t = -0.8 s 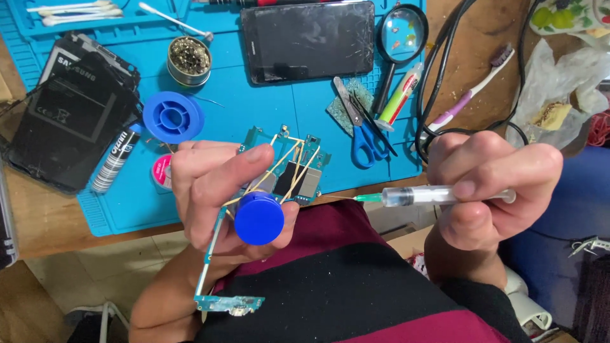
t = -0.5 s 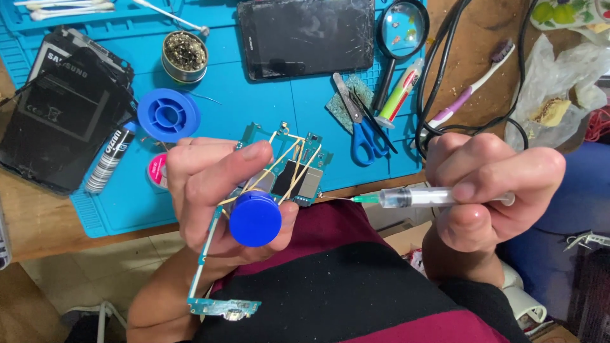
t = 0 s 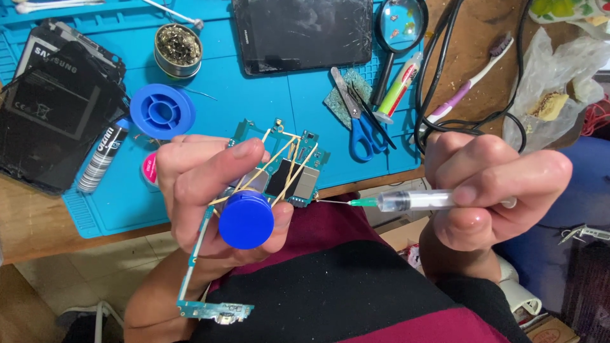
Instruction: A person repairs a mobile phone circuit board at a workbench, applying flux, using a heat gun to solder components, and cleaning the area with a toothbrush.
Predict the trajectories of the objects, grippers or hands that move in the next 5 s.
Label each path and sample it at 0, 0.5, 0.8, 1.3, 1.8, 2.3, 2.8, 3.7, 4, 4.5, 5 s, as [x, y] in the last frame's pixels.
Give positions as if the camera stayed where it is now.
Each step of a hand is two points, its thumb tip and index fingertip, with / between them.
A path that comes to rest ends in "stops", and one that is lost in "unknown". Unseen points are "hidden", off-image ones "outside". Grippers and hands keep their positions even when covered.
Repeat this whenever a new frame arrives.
phone circuit board rubber-banded to a blue-capped bottle: [261, 189] [256, 187] [257, 187] [251, 187] [254, 196] [274, 166] [205, 137] [306, 153] [294, 153] [297, 156] [298, 159]
clear syringe with green needle hub: [425, 200] [423, 198] [425, 200] [365, 152] [341, 172] stops
purple and white toothbrush: [467, 86] [467, 86] [467, 86] [467, 86] [467, 86] [475, 87] [474, 65] [451, 158] [439, 151] [442, 155] [436, 164]
left hand: [286, 203]/[249, 147] [282, 204]/[245, 148] [282, 204]/[244, 149] [277, 208]/[232, 150] [275, 229]/[209, 157] [282, 187]/[255, 137] [163, 121]/[200, 120] [304, 201]/[281, 115] [288, 199]/[276, 119] [300, 196]/[290, 130] [299, 200]/[292, 132]
right hand: [465, 212]/[465, 193] [461, 209]/[463, 193] [466, 205]/[467, 191] [366, 154]/[384, 156] [461, 101]/[466, 116] [474, 90]/[487, 109] [499, 73]/[491, 97] [439, 164]/[457, 154] [426, 159]/[438, 142] [422, 163]/[439, 150] [419, 164]/[438, 152]

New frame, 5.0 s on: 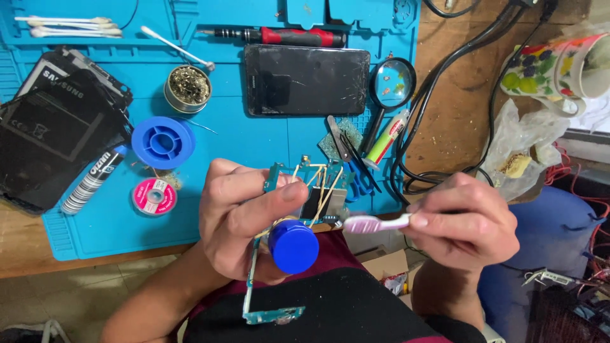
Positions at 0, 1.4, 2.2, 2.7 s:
phone circuit board rubber-banded to a blue-capped bottle: [298, 214] [297, 228] [294, 221] [299, 221]
purple and white toothbrush: [417, 220] [416, 206] [422, 210] [417, 216]
left hand: [296, 253]/[295, 189] [292, 223]/[287, 203] [274, 209]/[277, 198] [275, 206]/[282, 200]
right hand: [404, 221]/[421, 213] [403, 211]/[415, 199] [411, 216]/[418, 209] [408, 215]/[415, 208]

